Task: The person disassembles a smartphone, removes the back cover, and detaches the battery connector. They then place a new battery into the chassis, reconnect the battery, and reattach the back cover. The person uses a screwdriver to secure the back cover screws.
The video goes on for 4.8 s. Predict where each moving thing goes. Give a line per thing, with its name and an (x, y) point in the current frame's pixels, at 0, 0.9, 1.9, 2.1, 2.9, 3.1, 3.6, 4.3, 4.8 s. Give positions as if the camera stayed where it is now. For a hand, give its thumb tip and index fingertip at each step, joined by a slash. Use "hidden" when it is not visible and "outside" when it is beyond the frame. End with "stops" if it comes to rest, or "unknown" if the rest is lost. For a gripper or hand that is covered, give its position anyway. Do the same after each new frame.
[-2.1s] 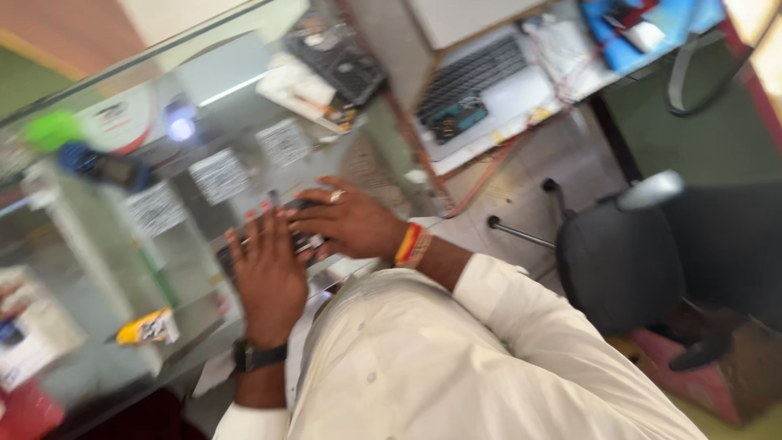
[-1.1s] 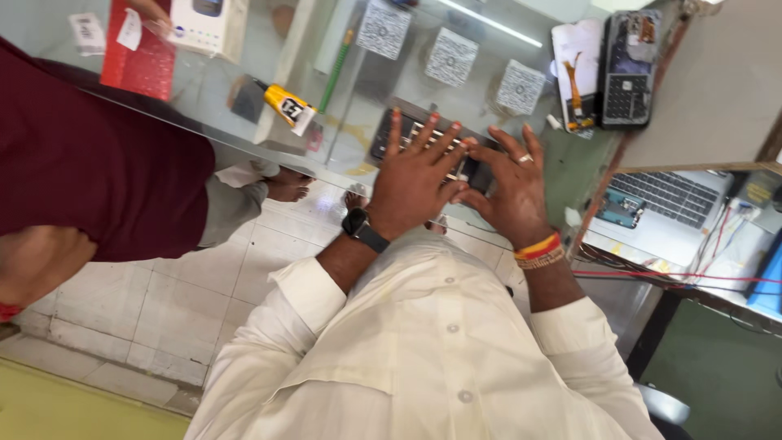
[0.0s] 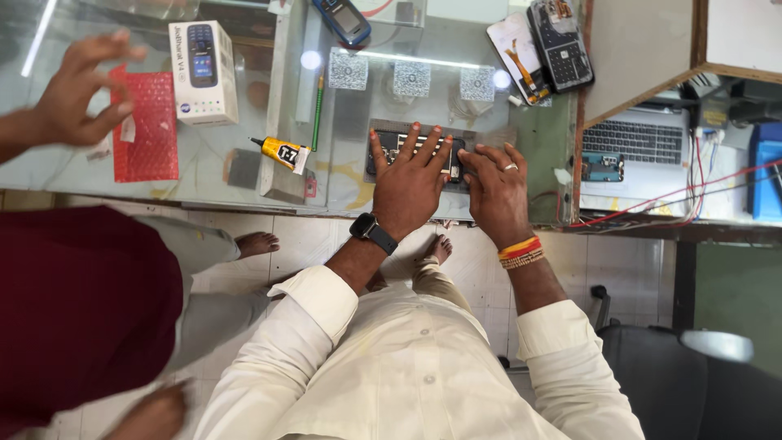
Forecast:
black smartphone: (425, 160) (425, 157) (425, 159) (430, 159) (423, 158) (420, 161) (423, 173) (423, 188) (421, 159)
left hand: (444, 178)/(446, 142) (449, 179)/(451, 135) (452, 177)/(462, 145) (453, 179)/(463, 144) (429, 176)/(422, 127) (411, 160)/(395, 115) (390, 174)/(373, 133) (398, 196)/(395, 178) (402, 163)/(359, 117)
right hand: (471, 175)/(462, 155) (459, 184)/(462, 158) (465, 195)/(460, 171) (464, 188)/(459, 171) (439, 171)/(451, 128) (436, 181)/(443, 139) (432, 189)/(448, 154) (435, 191)/(435, 179) (435, 169)/(440, 154)

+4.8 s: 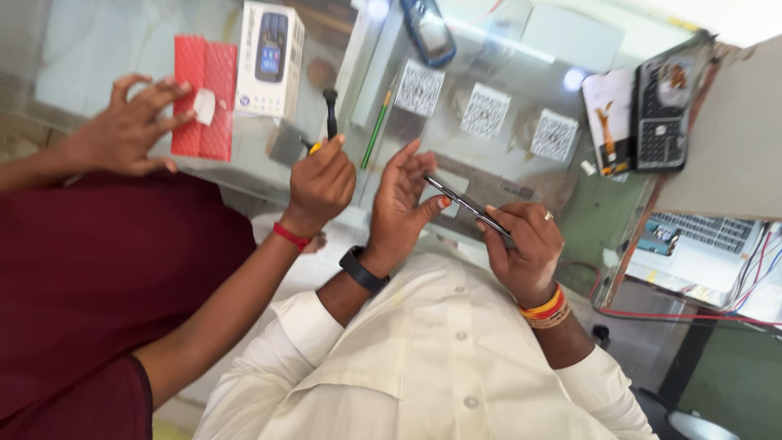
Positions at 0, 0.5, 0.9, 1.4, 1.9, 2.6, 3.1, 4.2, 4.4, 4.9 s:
black smartphone: (469, 207) (477, 166) (480, 184) (483, 188) (487, 189) stops
left hand: (448, 203)/(416, 143) (489, 199)/(465, 126) (490, 213)/(468, 135) (495, 218)/(491, 152) (498, 221)/(495, 154) stops
right hand: (481, 220)/(491, 210) (493, 211)/(497, 184) (495, 189)/(491, 187) (501, 195)/(497, 194) (505, 196)/(502, 198) stops

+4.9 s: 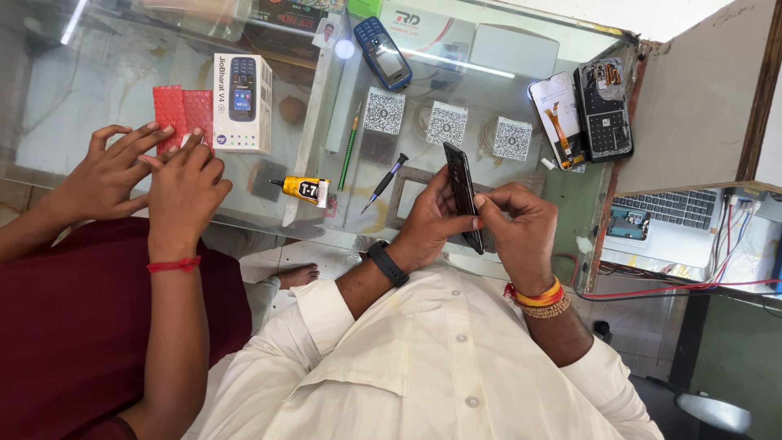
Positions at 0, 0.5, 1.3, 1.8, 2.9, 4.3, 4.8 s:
black smartphone: (463, 197) (462, 197) (451, 184) (458, 182) (467, 209) (468, 201) (475, 212)
left hand: (479, 222)/(467, 165) (476, 221)/(465, 166) (454, 203)/(468, 149) (462, 202)/(477, 157) (460, 206)/(458, 189) (458, 202)/(461, 186) (458, 207)/(454, 193)
right hand: (478, 199)/(476, 198) (476, 197)/(476, 199) (462, 220)/(466, 194) (466, 212)/(471, 189) (475, 218)/(478, 201) (479, 210)/(479, 197) (488, 227)/(496, 215)

